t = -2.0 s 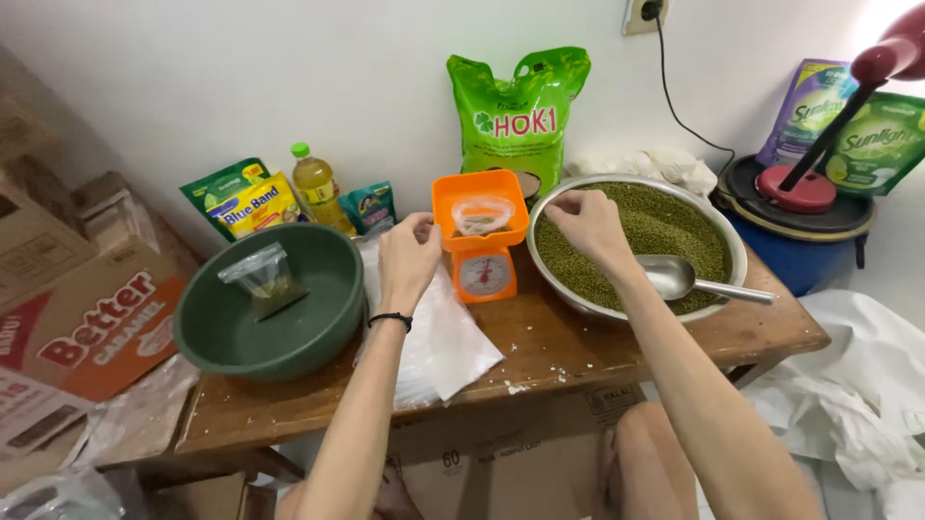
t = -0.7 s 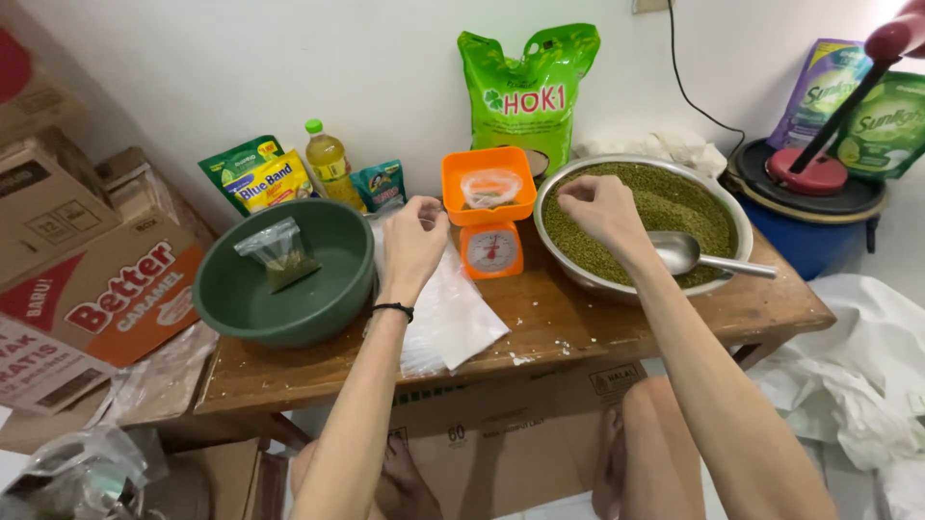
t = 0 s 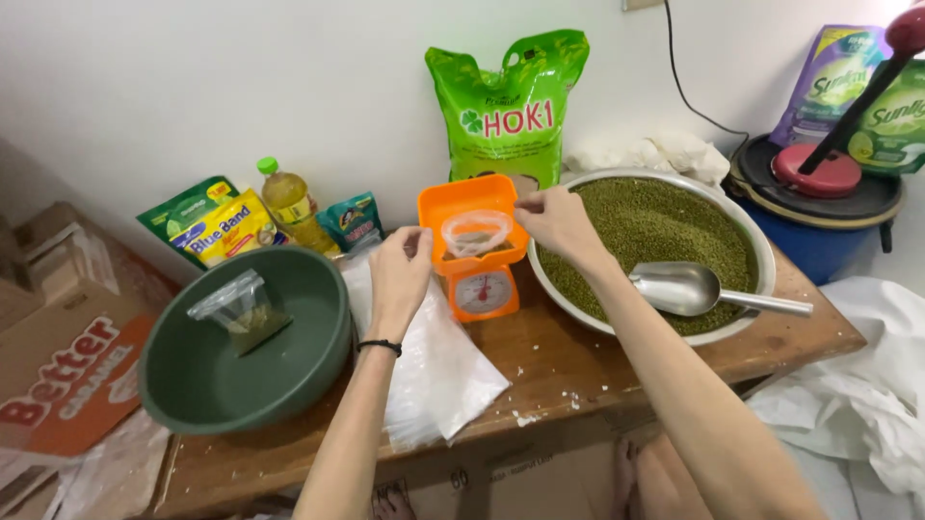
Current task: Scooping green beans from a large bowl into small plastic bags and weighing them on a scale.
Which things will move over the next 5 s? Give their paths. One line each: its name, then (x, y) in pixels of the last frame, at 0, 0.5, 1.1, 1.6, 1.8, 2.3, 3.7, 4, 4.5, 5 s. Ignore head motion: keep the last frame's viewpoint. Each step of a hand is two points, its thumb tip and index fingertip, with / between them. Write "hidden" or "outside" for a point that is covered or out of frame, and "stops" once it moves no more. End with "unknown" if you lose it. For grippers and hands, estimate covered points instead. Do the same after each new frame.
small open plastic bag of green beans: (476, 235) (475, 235) (476, 231) (528, 205) (580, 230) (621, 295) (625, 300) stops
metal scoop: (699, 292) (699, 292) (699, 292) (699, 292) (699, 292) (699, 292) (691, 290) (688, 292) (710, 274) (727, 276)
left hand: (429, 229)/(429, 233) (451, 220)/(442, 225) (446, 222)/(450, 225) (495, 189)/(497, 186) (545, 216)/(549, 212) (588, 276)/(590, 275) (597, 285)/(595, 288) (598, 286)/(595, 289) (598, 286)/(591, 280) (604, 280)/(601, 277)
right hand: (515, 215)/(511, 210) (501, 224)/(497, 227) (500, 221)/(496, 221) (557, 195)/(549, 190) (607, 224)/(600, 219) (642, 288)/(640, 282) (717, 279)/(721, 288) (708, 283)/(714, 291) (724, 268)/(727, 276) (750, 268)/(753, 274)

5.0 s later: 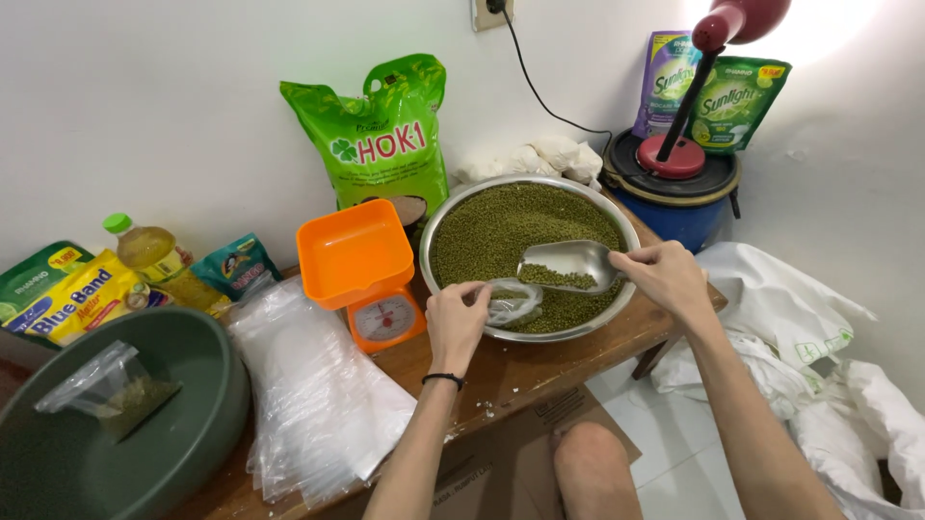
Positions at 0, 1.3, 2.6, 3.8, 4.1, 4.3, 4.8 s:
small open plastic bag of green beans: (512, 303) (511, 301) (514, 300) (484, 235) (438, 220) (399, 225) (350, 257)
metal scoop: (587, 267) (566, 253) (570, 282) stops
left hand: (486, 288)/(486, 285) (484, 285)/(484, 282) (490, 292)/(483, 293) (451, 223)/(458, 221) (401, 210)/(408, 208) (362, 217)/(368, 216) (315, 246)/(318, 247)
right hand: (607, 257)/(613, 260) (594, 236)/(599, 239) (548, 282)/(546, 274) (514, 223)/(506, 225) (468, 206)/(464, 207) (424, 206)/(424, 206) (376, 229)/(371, 228)

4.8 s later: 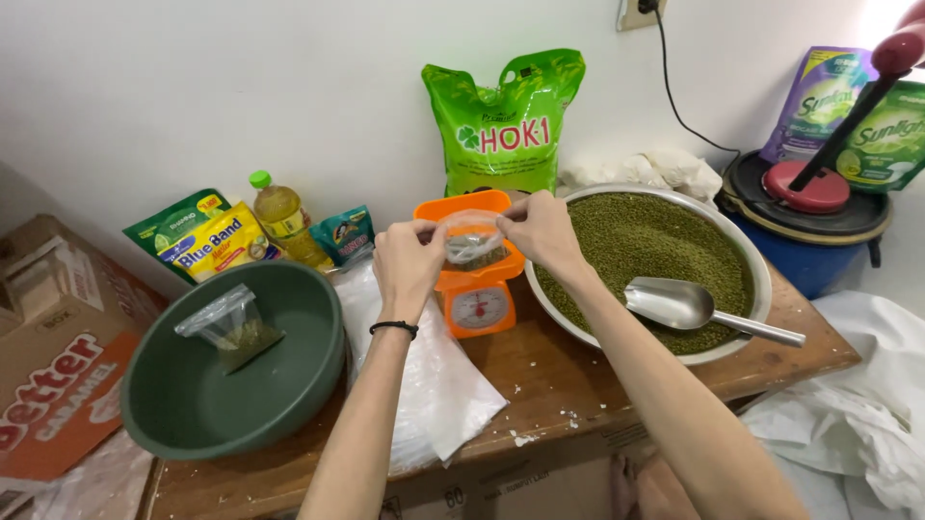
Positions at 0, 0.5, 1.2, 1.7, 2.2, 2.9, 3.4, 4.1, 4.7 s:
small open plastic bag of green beans: (473, 244) (469, 254) (471, 252) (471, 252) (471, 252) (471, 252) (471, 252) (473, 252) (496, 220)
left hand: (443, 228)/(444, 229) (444, 244)/(444, 246) (417, 281)/(417, 276) (402, 331)/(402, 323) (401, 344)/(401, 329) (424, 322)/(422, 311) (434, 259)/(429, 253) (447, 243)/(449, 249) (465, 203)/(470, 200)
right hand: (503, 220)/(495, 219) (495, 239)/(493, 239) (548, 242)/(554, 246) (589, 275)/(591, 274) (603, 292)/(600, 286) (572, 289)/(570, 281) (515, 238)/(516, 237) (493, 239)/(489, 236) (521, 205)/(514, 196)

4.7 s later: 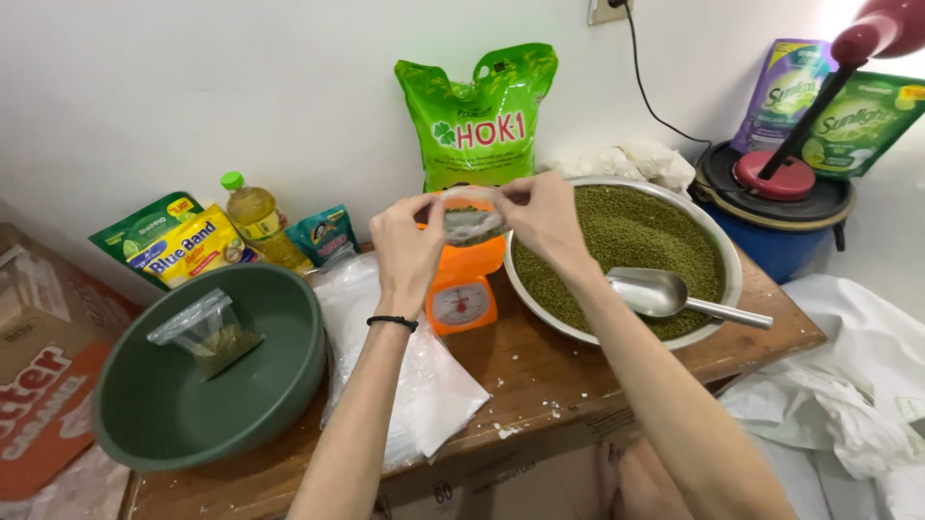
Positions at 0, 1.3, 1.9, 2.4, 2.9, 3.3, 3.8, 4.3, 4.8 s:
small open plastic bag of green beans: (471, 220) (600, 311) (604, 311) (604, 310) (603, 310) (606, 308) (607, 309) (608, 316) (607, 316)
metal scoop: (669, 296) (669, 296) (663, 296) (694, 290) (664, 294) (676, 282) (706, 282) (694, 298) (681, 293)
left hand: (439, 203)/(445, 200) (577, 292)/(574, 287) (573, 292)/(571, 303) (570, 296)/(572, 312) (567, 296)/(569, 317) (577, 294)/(572, 317) (588, 299)/(571, 315) (589, 302)/(575, 300) (583, 293)/(583, 299)
right hand: (496, 203)/(489, 195) (624, 306)/(621, 299) (686, 295)/(697, 301) (718, 281)/(726, 291) (676, 287)/(682, 298) (683, 278)/(684, 295) (719, 278)/(717, 286) (707, 287)/(708, 293) (690, 274)/(693, 282)

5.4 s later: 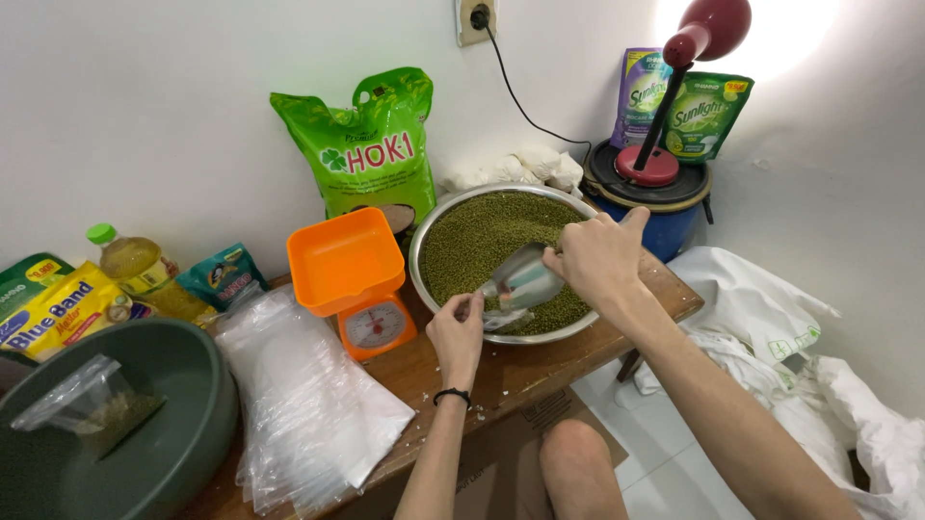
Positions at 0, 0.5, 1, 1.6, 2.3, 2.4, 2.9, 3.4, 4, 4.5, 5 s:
small open plastic bag of green beans: (503, 313) (504, 307) (501, 307) (509, 307) (500, 279) (493, 270) (403, 244) (344, 257) (343, 271) stops
metal scoop: (536, 276) (559, 272) (552, 287) stops
left hand: (482, 296)/(481, 301) (477, 295)/(480, 301) (478, 299)/(480, 302) (488, 297)/(489, 301) (471, 269)/(475, 270) (464, 261)/(468, 263) (362, 234)/(368, 236) (302, 253)/(314, 252) (307, 269)/(315, 271) (313, 271)/(320, 280) (288, 297)/(291, 303)
right hand: (554, 255)/(567, 262) (580, 260)/(588, 268) (570, 278)/(577, 287) (525, 305)/(525, 303) (525, 266)/(521, 271) (521, 257)/(516, 263) (429, 220)/(424, 228) (366, 234)/(361, 241) (369, 248)/(363, 256) (358, 257)/(370, 253) (407, 256)/(416, 256)

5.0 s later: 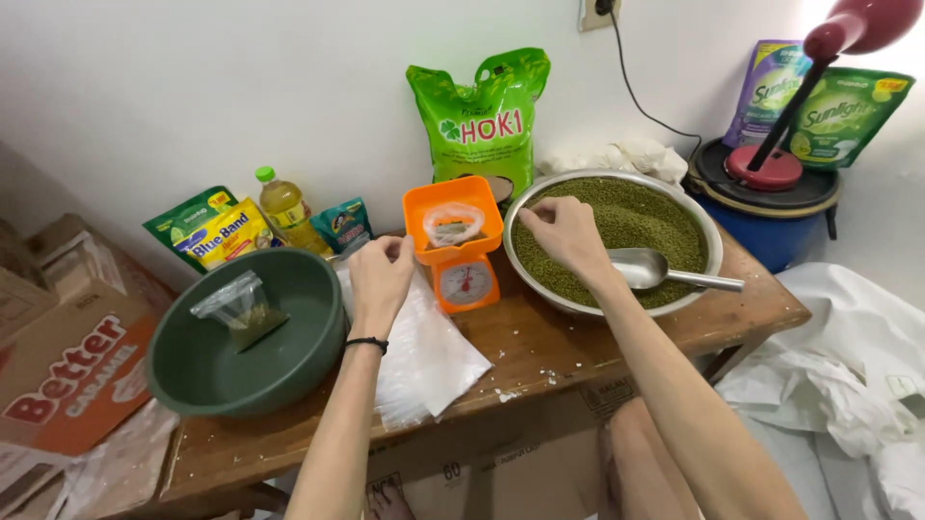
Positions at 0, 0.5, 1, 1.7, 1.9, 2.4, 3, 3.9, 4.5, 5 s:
small open plastic bag of green beans: (454, 227) (454, 227) (454, 227) (454, 227) (454, 227) (454, 225) (456, 229) (483, 193) (574, 248) (589, 280)
left hand: (413, 238)/(412, 245) (411, 269)/(408, 269) (412, 285)/(412, 277) (410, 271)/(410, 262) (411, 255)/(409, 244) (422, 213)/(417, 208) (430, 222)/(435, 239) (452, 179)/(456, 176) (548, 234)/(554, 234) (569, 268)/(564, 263)
right hand: (519, 215)/(525, 219) (544, 238)/(544, 234) (548, 248)/(547, 241) (525, 245)/(523, 238) (511, 237)/(510, 232) (481, 205)/(478, 200) (473, 218)/(473, 215) (510, 173)/(503, 171) (604, 234)/(597, 231) (610, 273)/(607, 269)

